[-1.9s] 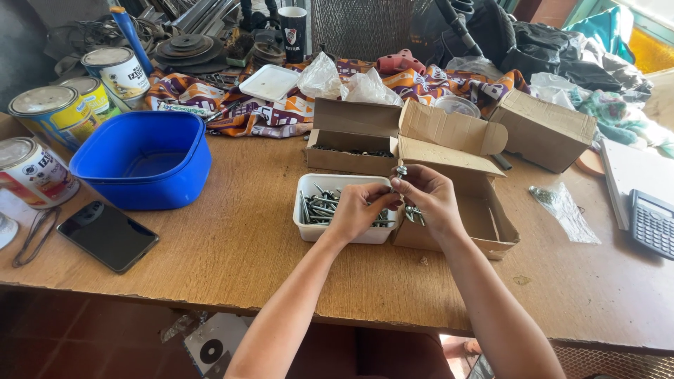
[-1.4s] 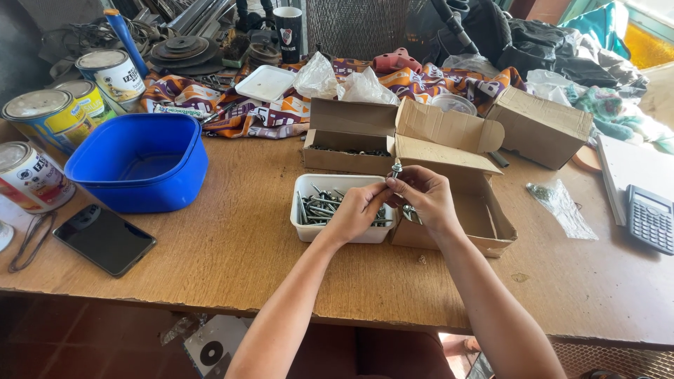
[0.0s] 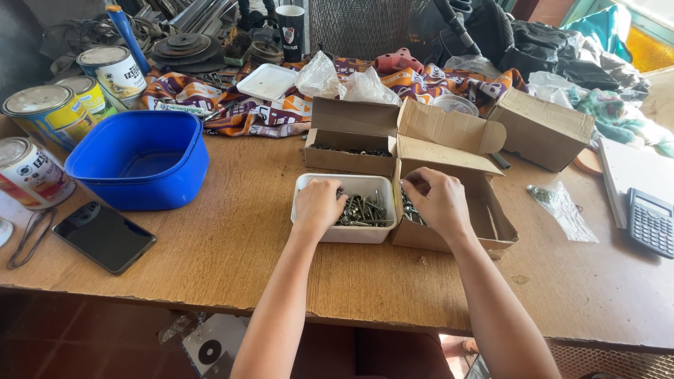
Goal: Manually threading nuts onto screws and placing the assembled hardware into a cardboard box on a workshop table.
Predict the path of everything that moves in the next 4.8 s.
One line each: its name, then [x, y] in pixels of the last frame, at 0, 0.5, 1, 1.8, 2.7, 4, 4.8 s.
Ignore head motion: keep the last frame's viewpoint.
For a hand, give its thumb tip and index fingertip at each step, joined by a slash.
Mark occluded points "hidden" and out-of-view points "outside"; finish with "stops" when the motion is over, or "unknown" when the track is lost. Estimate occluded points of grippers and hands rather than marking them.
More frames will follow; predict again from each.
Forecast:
silver hex-head screw: hidden [349, 183] [387, 184] [392, 174] hidden hidden hidden
left hand: [344, 199]/[340, 199] [357, 171]/[350, 158] [385, 177]/[381, 168] [395, 188]/[398, 184] [347, 203]/[343, 196] [394, 202]/[395, 191] [397, 196]/[410, 191]
right hand: [405, 184]/[406, 179] [390, 188]/[389, 181] [393, 180]/[392, 176] [391, 180]/[390, 175] [408, 186]/[414, 186] [395, 178]/[395, 171] [385, 187]/[392, 179]

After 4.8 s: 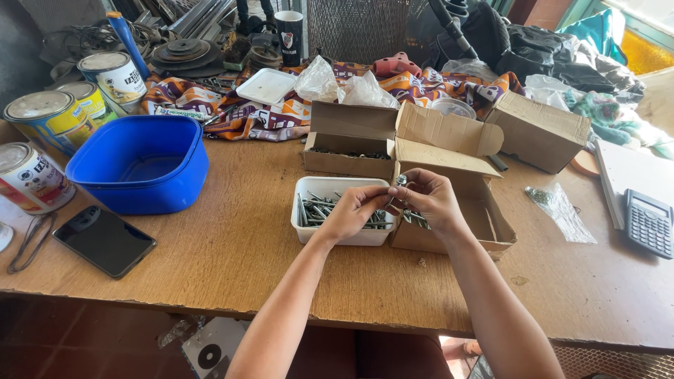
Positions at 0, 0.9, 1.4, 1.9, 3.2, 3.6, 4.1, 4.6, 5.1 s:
silver hex-head screw: hidden hidden [375, 184] [393, 182] [397, 177] hidden hidden hidden hidden
silver hex-head screw: hidden hidden hidden hidden hidden hidden hidden [357, 172] [385, 183]
left hand: [396, 199]/[409, 193] [343, 204]/[345, 198] [386, 191]/[380, 173] [392, 200]/[393, 193] [395, 195]/[406, 191] [348, 199]/[347, 200] [347, 204]/[352, 197] [365, 180]/[359, 154] [389, 195]/[390, 183]
right hand: [384, 190]/[391, 182] [405, 190]/[413, 187] [377, 196]/[380, 182] [393, 184]/[391, 172] [387, 187]/[390, 183] [410, 192]/[419, 195] [405, 189]/[410, 191] [386, 195]/[385, 181] [386, 188]/[389, 172]

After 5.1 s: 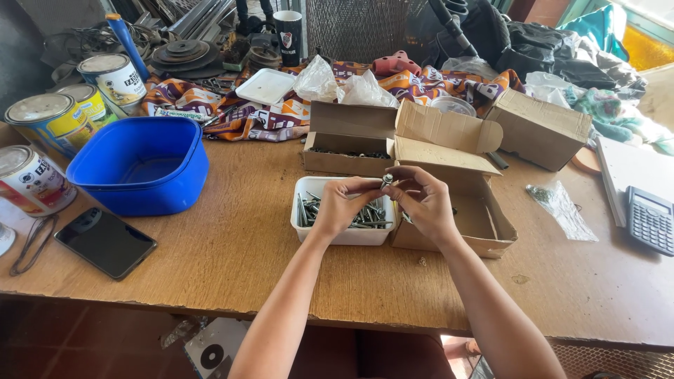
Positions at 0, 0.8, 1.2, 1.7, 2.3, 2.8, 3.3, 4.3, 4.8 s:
silver hex-head screw: hidden hidden hidden hidden hidden hidden [389, 181] [405, 175] [406, 172]
left hand: [389, 194]/[390, 182] [395, 194]/[398, 185] [391, 194]/[395, 182] [350, 205]/[353, 206] [354, 210]/[350, 207] [371, 207]/[361, 206] [393, 178]/[385, 166] [402, 195]/[398, 182] [398, 190]/[392, 179]
right hand: [386, 188]/[389, 171] [386, 187]/[389, 181] [386, 183]/[390, 177] [412, 187]/[417, 186] [406, 189]/[408, 186] [401, 186]/[403, 182] [391, 180]/[396, 167] [394, 179]/[397, 172] [397, 174]/[397, 171]

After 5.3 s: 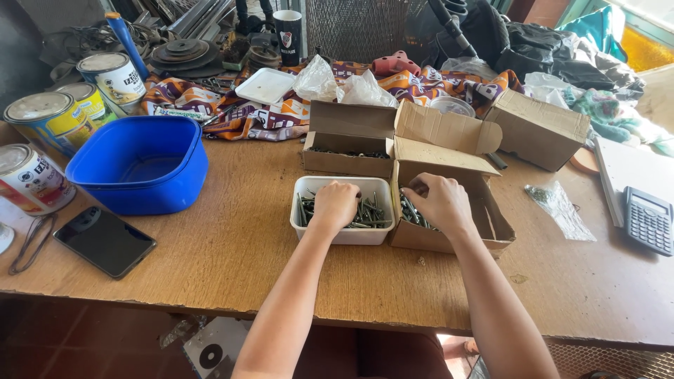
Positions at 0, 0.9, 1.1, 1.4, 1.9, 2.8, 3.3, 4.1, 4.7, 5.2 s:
silver hex-head screw: hidden hidden [356, 178] [378, 174] [398, 173] [400, 174] [394, 172] hidden hidden hidden
left hand: [355, 203]/[355, 203] [358, 201]/[359, 201] [362, 182]/[361, 174] [386, 178]/[381, 164] [394, 188]/[391, 159] [399, 196]/[400, 186] [399, 192]/[392, 181] [374, 199]/[373, 194] [392, 183]/[382, 166] [395, 194]/[398, 184]
right hand: [408, 194]/[411, 188] [401, 184]/[403, 180] [395, 184]/[395, 177] [385, 186]/[388, 180] [397, 177]/[400, 169] [402, 173]/[400, 167] [393, 180]/[394, 174] [401, 185]/[404, 182] [402, 174]/[403, 168] [406, 172]/[404, 168]

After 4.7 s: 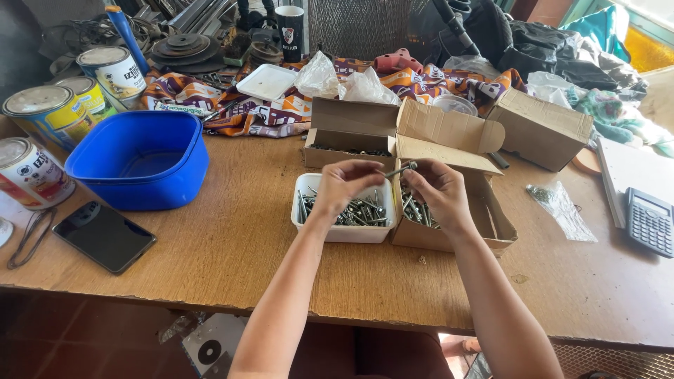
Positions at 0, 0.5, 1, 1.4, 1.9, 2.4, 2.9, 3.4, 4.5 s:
silver hex-head screw: [400, 171] [404, 172] [405, 172] [406, 173] [412, 178] hidden hidden hidden hidden
silver hex-head screw: hidden hidden hidden hidden hidden hidden [387, 175] [401, 175] [405, 172]
left hand: [395, 182]/[385, 165] [397, 193]/[400, 183] [400, 195]/[400, 183] [400, 196]/[400, 183] [366, 199]/[365, 193] [365, 204]/[366, 197] [396, 184]/[390, 162] [400, 194]/[399, 191] [384, 183]/[387, 179]
right hand: [405, 173]/[405, 167] [408, 171]/[406, 166] [403, 172]/[403, 168] [404, 171]/[404, 169] [414, 184]/[418, 177] [408, 186]/[408, 176] [389, 187]/[390, 179] [401, 173]/[401, 167] [398, 177]/[403, 171]

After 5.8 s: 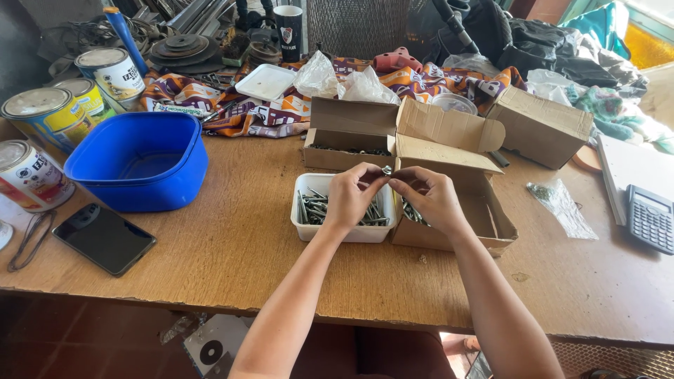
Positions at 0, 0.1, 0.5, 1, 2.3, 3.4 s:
silver hex-head screw: [384, 172] [391, 172] [399, 168] [401, 173] [405, 173] hidden
left hand: [388, 179]/[384, 173] [395, 182]/[392, 173] [395, 186]/[401, 178] [402, 190]/[401, 185] [401, 189]/[406, 186] [377, 172]/[377, 165]
right hand: [388, 181]/[391, 175] [388, 182]/[393, 174] [398, 173]/[401, 168] [399, 173]/[404, 169] [408, 171]/[405, 170] [386, 198]/[383, 179]

